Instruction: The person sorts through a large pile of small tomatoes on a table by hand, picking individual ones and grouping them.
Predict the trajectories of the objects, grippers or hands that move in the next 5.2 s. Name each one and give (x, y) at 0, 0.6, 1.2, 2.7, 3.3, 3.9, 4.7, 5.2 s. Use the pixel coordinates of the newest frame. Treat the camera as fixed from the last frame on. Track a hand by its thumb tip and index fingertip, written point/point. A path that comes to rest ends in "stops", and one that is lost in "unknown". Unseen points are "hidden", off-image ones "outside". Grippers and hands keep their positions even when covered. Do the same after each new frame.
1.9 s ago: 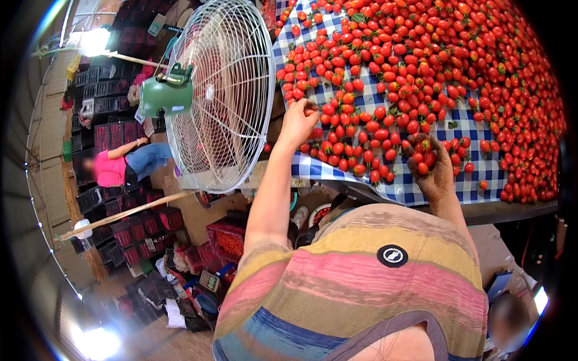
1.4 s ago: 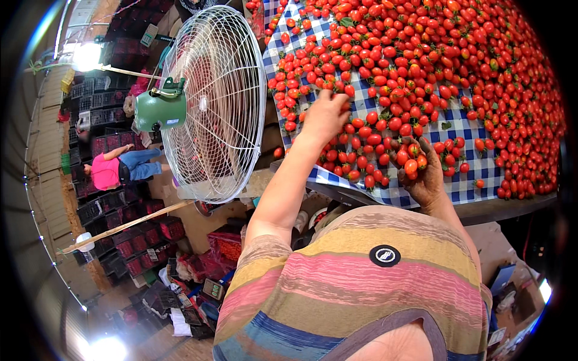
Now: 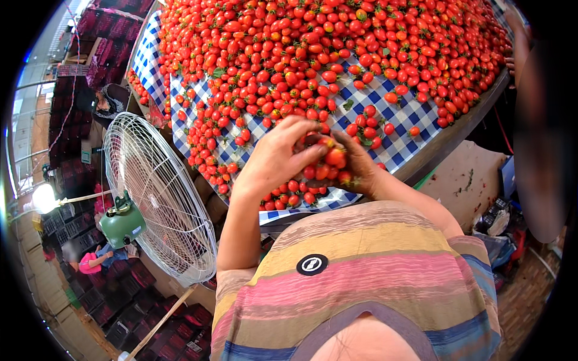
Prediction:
handful of small tomatoes: (329, 162) (440, 182) hidden hidden hidden hidden hidden hidden
handful of small tomatoes: hidden hidden hidden (329, 119) (408, 129) hidden hidden hidden
handful of small tomatoes: hidden hidden hidden hidden hidden hidden (290, 171) (321, 162)
left hand: (318, 148)/(316, 127) (262, 133)/(253, 122) (240, 193)/(234, 184) (265, 136)/(260, 127) (348, 86)/(344, 72) (267, 169)/(264, 153) (256, 194)/(248, 178) (269, 184)/(266, 170)
right hand: (337, 129)/(309, 138) (457, 176)/(463, 168) (364, 130)/(355, 121) (323, 128)/(320, 117) (420, 108)/(398, 103) (432, 133)/(434, 118) (291, 172)/(286, 168) (311, 146)/(305, 153)

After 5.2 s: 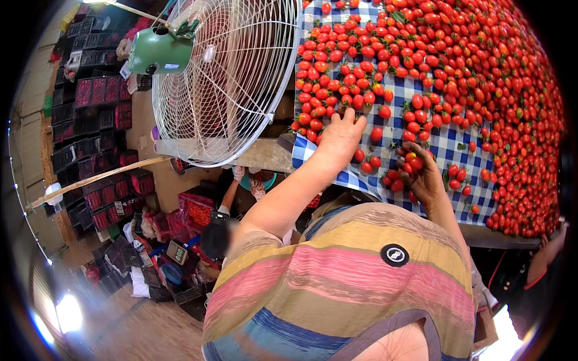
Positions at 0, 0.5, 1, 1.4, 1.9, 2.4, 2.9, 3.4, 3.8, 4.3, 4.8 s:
handful of small tomatoes: (411, 163) (408, 169) (416, 165) (423, 158) (426, 159) (477, 194) (454, 268) (469, 265) (452, 267) hidden hidden
left hand: (350, 134)/(358, 122) (356, 81)/(351, 72) (380, 96)/(380, 87) (400, 59)/(393, 35) (351, 47)/(330, 28) (326, 106)/(322, 84) (319, 121)/(327, 106) (312, 119)/(311, 109) (339, 123)/(340, 103) (347, 112)/(348, 99) (382, 183)/(383, 181)
right hand: (418, 145)/(405, 144) (422, 147)/(405, 147) (430, 144)/(412, 139) (441, 145)/(425, 138) (440, 144)/(426, 136) (493, 193)/(489, 174) (469, 283)/(474, 270) (478, 267)/(483, 250) (471, 278)/(474, 264) (480, 271)/(485, 263) (438, 188)/(444, 167)

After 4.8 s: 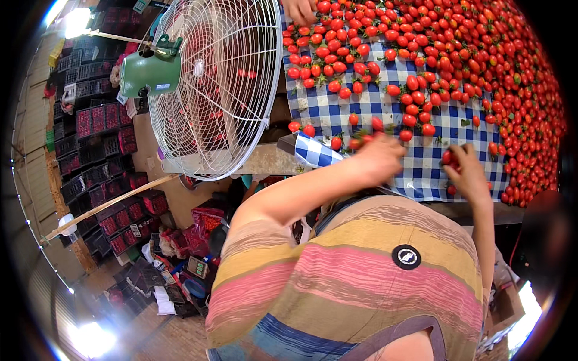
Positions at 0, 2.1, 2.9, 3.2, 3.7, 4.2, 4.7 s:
handful of small tomatoes: hidden hidden (424, 122) (443, 124) (442, 135) (458, 133) (472, 251)
left hand: (389, 173)/(390, 170) (344, 129)/(347, 112) (391, 105)/(392, 90) (424, 83)/(425, 64) (421, 84)/(416, 62) (396, 107)/(391, 77) (406, 158)/(413, 137)
right hand: (447, 169)/(450, 147) (436, 144)/(438, 123) (424, 125)/(421, 113) (459, 115)/(445, 109) (462, 121)/(446, 112) (476, 126)/(464, 115) (490, 258)/(489, 247)

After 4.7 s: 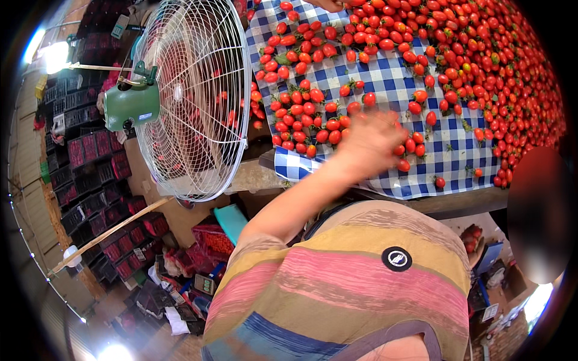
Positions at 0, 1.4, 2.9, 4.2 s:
handful of small tomatoes: hidden (414, 137) (439, 131) (462, 153)
left hand: (388, 157)/(393, 135) (360, 88)/(358, 79) (429, 55)/(424, 33) (357, 111)/(359, 103)
right hand: (489, 243)/(487, 232) (421, 112)/(403, 114) (446, 105)/(434, 105) (467, 129)/(457, 125)

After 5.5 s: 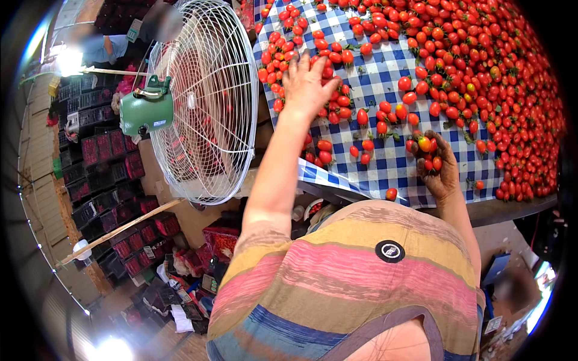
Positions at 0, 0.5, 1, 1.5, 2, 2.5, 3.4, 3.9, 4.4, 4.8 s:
handful of small tomatoes: (428, 153) (470, 179) hidden hidden hidden hidden hidden hidden hidden hidden
left hand: (338, 83)/(323, 59) (332, 104)/(324, 88) (374, 100)/(379, 83) (463, 7)/outside (449, 68)/(445, 47) (432, 100)/(436, 66) (430, 138)/(434, 114) (354, 137)/(361, 120) (360, 143)/(364, 125) (375, 106)/(378, 87)
right hand: (439, 136)/(426, 132) (483, 175)/(478, 165) (474, 243)/(478, 240) (517, 69)/(527, 62) (472, 102)/(481, 85) (443, 103)/(451, 70) (461, 115)/(463, 94) (382, 140)/(376, 119) (410, 139)/(403, 126) (428, 139)/(417, 138)

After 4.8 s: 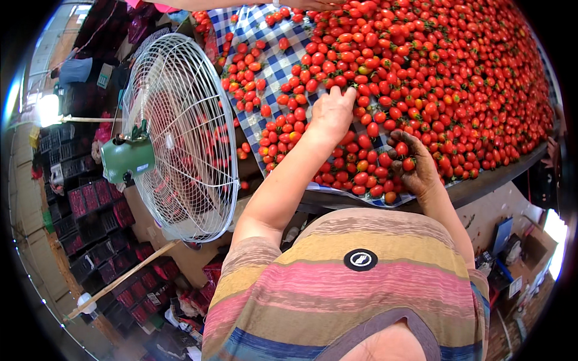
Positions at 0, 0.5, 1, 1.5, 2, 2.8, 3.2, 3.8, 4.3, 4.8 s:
handful of small tomatoes: (405, 156) (392, 157) (413, 155) (419, 150) (490, 209) hidden hidden hidden hidden hidden
handful of small tomatoes: hidden hidden hidden hidden hidden hidden (419, 134) (460, 230) hidden hidden
left hand: (347, 114)/(348, 95) (369, 129)/(368, 107) (328, 103)/(332, 86) (356, 88)/(355, 77) (352, 118)/(359, 107) (398, 126)/(395, 104) (417, 125)/(418, 100) (366, 150)/(374, 120) (371, 154)/(379, 138) (321, 149)/(318, 128)
right hand: (405, 133)/(394, 135) (405, 133)/(384, 133) (424, 132)/(404, 129) (432, 132)/(416, 124) (503, 206)/(497, 189) (455, 141)/(454, 131) (448, 136)/(429, 124) (477, 228)/(480, 220) (432, 116)/(431, 102) (449, 127)/(451, 117)

